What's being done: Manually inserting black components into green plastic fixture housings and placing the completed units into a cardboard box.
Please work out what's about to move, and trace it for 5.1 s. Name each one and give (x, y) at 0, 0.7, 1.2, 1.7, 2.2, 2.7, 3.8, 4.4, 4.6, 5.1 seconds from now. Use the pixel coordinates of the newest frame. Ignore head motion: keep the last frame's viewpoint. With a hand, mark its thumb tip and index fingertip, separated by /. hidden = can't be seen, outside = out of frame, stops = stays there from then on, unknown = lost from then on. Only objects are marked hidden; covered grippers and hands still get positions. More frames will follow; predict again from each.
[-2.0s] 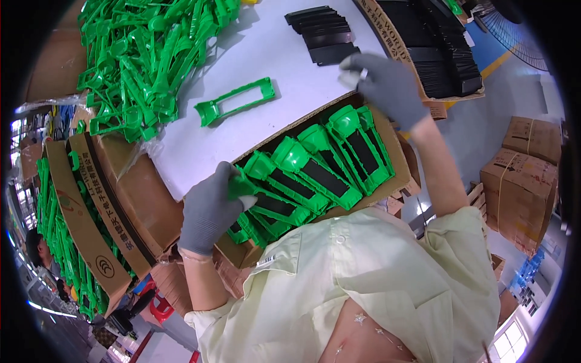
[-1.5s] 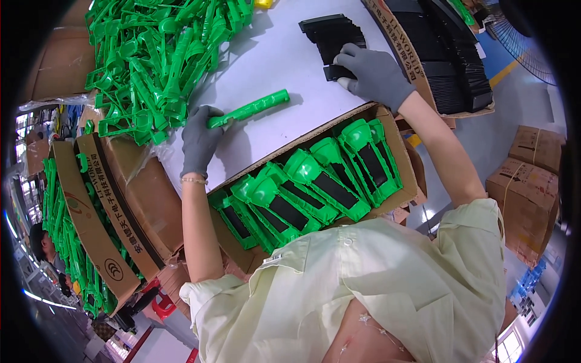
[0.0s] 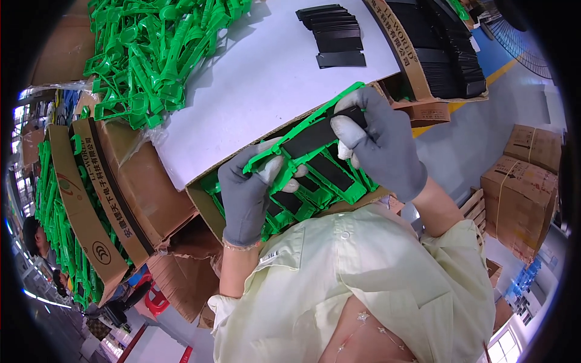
green plastic housing: (306, 134) (300, 173) (216, 212) (230, 205) stops
black rectangular strip: (320, 133) (306, 174) (222, 219) (234, 211) stops
green plastic housing: hidden hidden hidden hidden (238, 100) (254, 93) (286, 120) (292, 130) (301, 142) (228, 191)
black rectangular strip: (341, 60) (341, 60) (341, 60) (341, 60) (341, 63) (342, 59) (313, 118) (309, 131) (306, 144) (233, 190)
left hand: (277, 153)/(283, 144) (281, 181)/(280, 166) (203, 211)/(196, 199) (193, 54)/(163, 37) (210, 105)/(186, 79) (270, 76)/(286, 59) (257, 152)/(259, 124) (279, 148)/(281, 136) (275, 157)/(275, 142) (204, 204)/(204, 194)
right hand: (338, 120)/(339, 112) (328, 162)/(334, 150) (340, 113)/(340, 95) (353, 68)/(352, 50) (352, 72)/(357, 59) (349, 67)/(353, 59) (328, 114)/(328, 103) (319, 129)/(332, 102) (337, 118)/(348, 93) (344, 106)/(343, 88)

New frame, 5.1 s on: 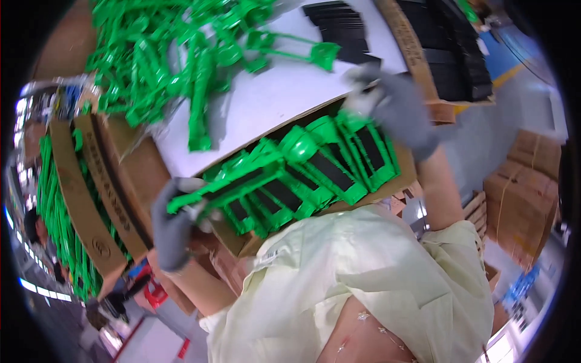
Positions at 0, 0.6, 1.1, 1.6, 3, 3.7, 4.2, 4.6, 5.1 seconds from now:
green plastic housing: (229, 186) (222, 198) (222, 198) (222, 198) (222, 198) (222, 198) hidden hidden hidden
black rectangular strip: (234, 185) (225, 202) (225, 202) (225, 202) (225, 202) (225, 202) hidden hidden hidden
green plastic housing: (292, 48) (292, 48) (292, 48) (279, 32) (305, 141) (213, 213) (215, 189) stops
black rectangular strip: (360, 59) (359, 54) (392, 56) (388, 85) (311, 143) (217, 216) (229, 202) stops
green plastic housing: (201, 98) (201, 98) (201, 98) (201, 98) (201, 98) (201, 98) (201, 87) (168, 85) (234, 105)
left hand: (204, 199)/(205, 188) (194, 155)/(177, 143) (265, 70)/(265, 35) (274, 42)/(277, 20) (284, 157)/(286, 140) (198, 204)/(194, 194) (200, 136)/(214, 116) (150, 117)/(156, 94) (214, 134)/(214, 116)
right hand: (351, 104)/(351, 85) (364, 59)/(367, 46) (392, 50)/(397, 43) (393, 81)/(395, 78) (338, 118)/(350, 91) (344, 130)/(339, 100) (368, 62)/(370, 49) (354, 55)/(352, 43) (343, 60)/(350, 49)

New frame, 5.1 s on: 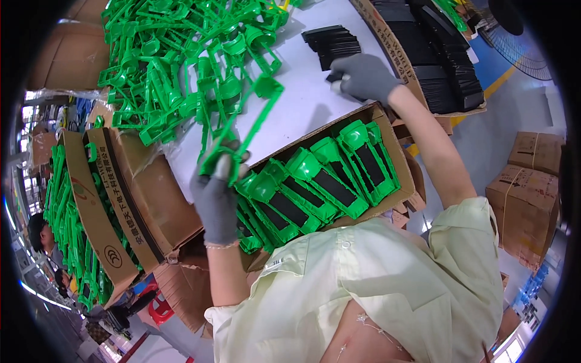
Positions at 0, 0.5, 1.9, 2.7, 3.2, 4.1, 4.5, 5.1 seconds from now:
green plastic housing: (241, 130) (287, 156) (291, 178) (222, 218) stops
black rectangular strip: (338, 76) (306, 148) (298, 178) (226, 222) stops
green plastic housing: (208, 137) (208, 137) (208, 137) (208, 140) (175, 161) (292, 155) (300, 158) (223, 230)
black rectangular strip: hidden (339, 62) (339, 62) (339, 62) (333, 79) (303, 153) (307, 156) (227, 230)
left hand: (224, 156)/(223, 140) (273, 169)/(276, 153) (280, 189)/(280, 175) (205, 160)/(195, 156) (166, 174)/(162, 164) (271, 177)/(273, 160) (286, 176)/(284, 158) (206, 230)/(204, 218)
right hand: (337, 83)/(344, 72) (327, 123)/(318, 122) (328, 163)/(332, 149) (355, 70)/(354, 55) (336, 80)/(333, 68) (316, 141)/(319, 130) (324, 137)/(338, 110) (330, 172)/(326, 138)

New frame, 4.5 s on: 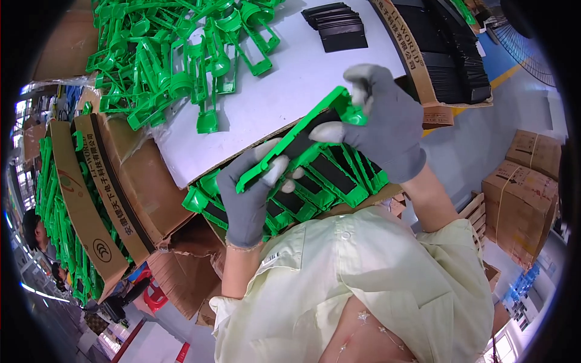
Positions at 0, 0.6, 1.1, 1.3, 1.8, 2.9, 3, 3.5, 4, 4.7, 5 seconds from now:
green plastic housing: (298, 141) (214, 218) (229, 197) (229, 197) (229, 197) (229, 197) (229, 197) (229, 197) (229, 197) (249, 203) (254, 201)
black rectangular strip: (306, 139) (218, 218) (232, 199) (232, 199) (232, 199) (232, 199) (232, 199) (232, 199) (232, 199) (263, 210) (263, 207)
green plastic housing: (208, 103) (208, 103) (208, 103) (210, 100) (156, 123) (293, 136) (293, 137) (297, 162) (218, 227) (230, 213) (230, 213)
black rectangular strip: (345, 43) (345, 43) (345, 43) (341, 45) (343, 45) (297, 147) (297, 147) (303, 163) (234, 221) stops
left hand: (282, 160)/(280, 141) (196, 219)/(195, 206) (203, 124)/(188, 122) (206, 121)/(195, 121) (156, 157)/(151, 142) (273, 160)/(275, 144) (276, 161)/(277, 143) (283, 174)/(283, 158) (210, 223)/(199, 207) (237, 186)/(201, 161) (179, 103)/(170, 72)
right hand: (325, 119)/(341, 90) (330, 157)/(325, 120) (349, 64)/(347, 46) (352, 47)/(354, 32) (353, 55)/(359, 48) (315, 135)/(317, 122) (314, 136)/(317, 122) (331, 153)/(333, 135) (310, 189)/(304, 156) (353, 71)/(356, 62) (352, 57)/(355, 49)

